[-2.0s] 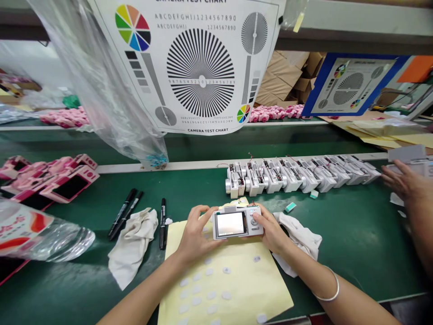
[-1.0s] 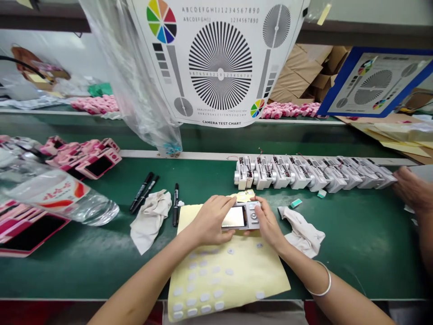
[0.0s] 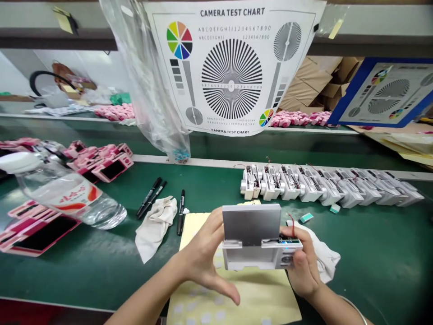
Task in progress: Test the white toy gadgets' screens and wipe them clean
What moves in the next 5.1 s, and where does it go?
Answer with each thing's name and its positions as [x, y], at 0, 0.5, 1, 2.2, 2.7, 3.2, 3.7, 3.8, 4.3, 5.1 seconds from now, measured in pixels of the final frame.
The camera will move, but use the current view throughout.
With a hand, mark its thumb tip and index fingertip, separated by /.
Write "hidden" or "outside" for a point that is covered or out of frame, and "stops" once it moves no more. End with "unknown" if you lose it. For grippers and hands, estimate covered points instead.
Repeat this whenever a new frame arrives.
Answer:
white toy camera with flip screen: [259, 249] [260, 258] [253, 258] [260, 263] [255, 255] [253, 252] [252, 252] [252, 251] [254, 243] [320, 189]
left hand: [244, 307]/[247, 225] [242, 288]/[233, 245] [240, 309]/[233, 238] [241, 293]/[229, 242] [242, 286]/[229, 241] [242, 300]/[230, 236] [244, 302]/[228, 239] [244, 302]/[228, 238] [246, 284]/[235, 230] [312, 273]/[316, 252]
right hand: [299, 250]/[284, 233] [299, 253]/[281, 236] [299, 250]/[275, 229] [315, 283]/[288, 244] [296, 247]/[277, 232] [291, 239]/[272, 225] [289, 234]/[270, 224] [286, 233]/[268, 224] [287, 238]/[272, 225] [358, 200]/[344, 185]

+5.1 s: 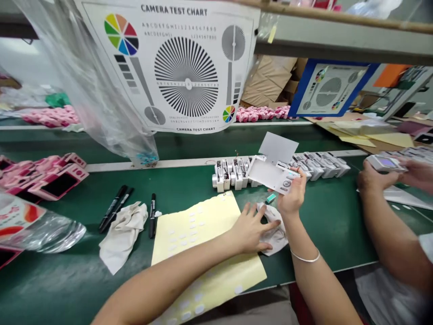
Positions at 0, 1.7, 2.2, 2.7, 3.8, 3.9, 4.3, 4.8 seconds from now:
white toy camera with flip screen: [273, 172] hidden hidden [267, 221] [208, 255] [204, 264] outside [168, 319]
white wiping cloth: [274, 230] [168, 215] stops
left hand: [274, 242]/[276, 225] [232, 274]/[232, 250] [246, 259]/[246, 235] [220, 283]/[194, 243] [166, 303]/[142, 233] [146, 309]/[151, 230] [179, 269]/[190, 213] unknown

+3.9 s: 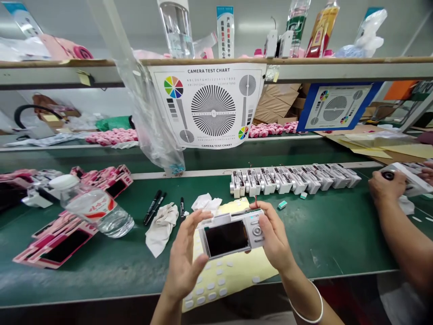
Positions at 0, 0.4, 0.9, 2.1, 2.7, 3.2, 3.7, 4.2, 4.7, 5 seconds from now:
white toy camera with flip screen: [233, 234] [206, 265] [223, 241] hidden hidden hidden hidden hidden hidden [242, 211]
left hand: [202, 251]/[198, 211] [226, 220]/[228, 195] [217, 238]/[198, 187] unknown
right hand: [259, 215]/[250, 209] [233, 250]/[220, 239] [259, 235]/[255, 221] unknown

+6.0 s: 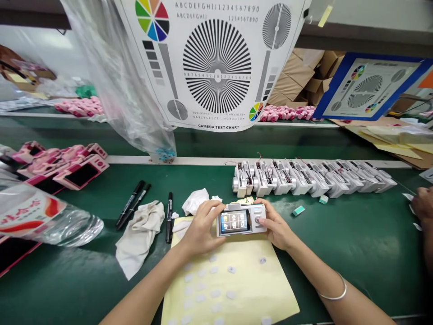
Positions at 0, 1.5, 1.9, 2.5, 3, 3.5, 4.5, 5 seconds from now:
white toy camera with flip screen: [241, 220] [242, 220] [241, 219] [242, 220] [244, 222] [243, 221] [256, 232] [257, 235]
left hand: [223, 230]/[228, 208] [226, 229]/[225, 207] [224, 229]/[224, 206] [226, 229]/[226, 207] [230, 234]/[228, 210] [230, 231]/[227, 208] [229, 255]/[240, 222] [225, 256]/[237, 230]
right hand: [257, 219]/[255, 204] [258, 221]/[255, 203] [256, 226]/[255, 203] [255, 222]/[255, 204] [255, 221]/[256, 205] [257, 219]/[257, 205] [277, 246]/[280, 206] [285, 241]/[276, 208]

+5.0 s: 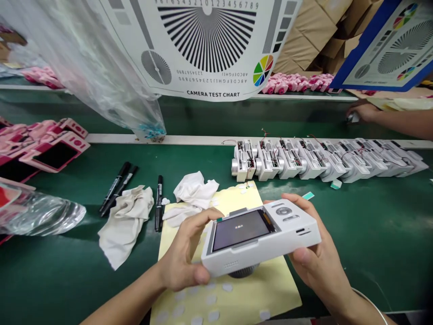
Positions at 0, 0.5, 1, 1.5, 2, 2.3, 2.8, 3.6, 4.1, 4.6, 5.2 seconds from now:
white toy camera with flip screen: [258, 237] [230, 214] [163, 177] [231, 214] [227, 213] [236, 224] [251, 244] [240, 226] [241, 226] [237, 226] [237, 228]
white wiping cloth: [192, 196] [192, 196] [176, 225] [228, 234] [228, 212] [329, 192] [292, 182] [271, 211] [272, 206] [316, 211] [266, 213]
left hand: [210, 278]/[233, 226] [211, 259]/[234, 216] [162, 213]/[174, 167] [231, 248]/[230, 201] [233, 248]/[230, 201] [226, 262]/[243, 212] [236, 284]/[247, 214] [239, 264]/[233, 205] [240, 263]/[237, 208] [225, 271]/[235, 204] [235, 263]/[228, 204]
right hand: [299, 249]/[284, 198] [270, 214]/[268, 187] [199, 188]/[194, 194] [246, 222]/[238, 225] [244, 204]/[240, 206] [355, 172]/[346, 173] [303, 174]/[295, 179] [260, 207]/[257, 186] [267, 199]/[262, 180] [324, 196]/[332, 185] [260, 213]/[268, 201]

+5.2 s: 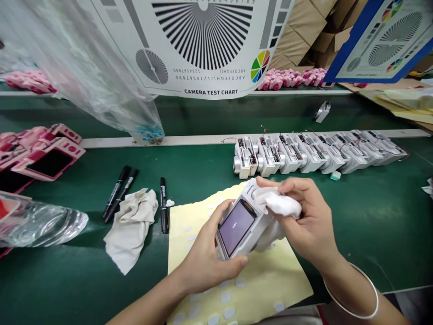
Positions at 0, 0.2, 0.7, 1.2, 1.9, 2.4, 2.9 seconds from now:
white toy camera with flip screen: [247, 223] [248, 225] [257, 255] [255, 251] [255, 252] [242, 242] [238, 233]
white wiping cloth: [276, 206] [277, 206] [328, 191] [280, 192] stops
left hand: [248, 257]/[235, 201] [249, 258]/[236, 202] [231, 316]/[253, 223] [232, 308]/[253, 219] [227, 312]/[246, 222] [219, 273]/[254, 229] [215, 251]/[259, 238]
right hand: [269, 207]/[278, 194] [269, 207]/[281, 194] [362, 181]/[403, 157] [313, 256]/[293, 213] [304, 253]/[291, 209] [289, 217]/[267, 201] [288, 206]/[266, 201]

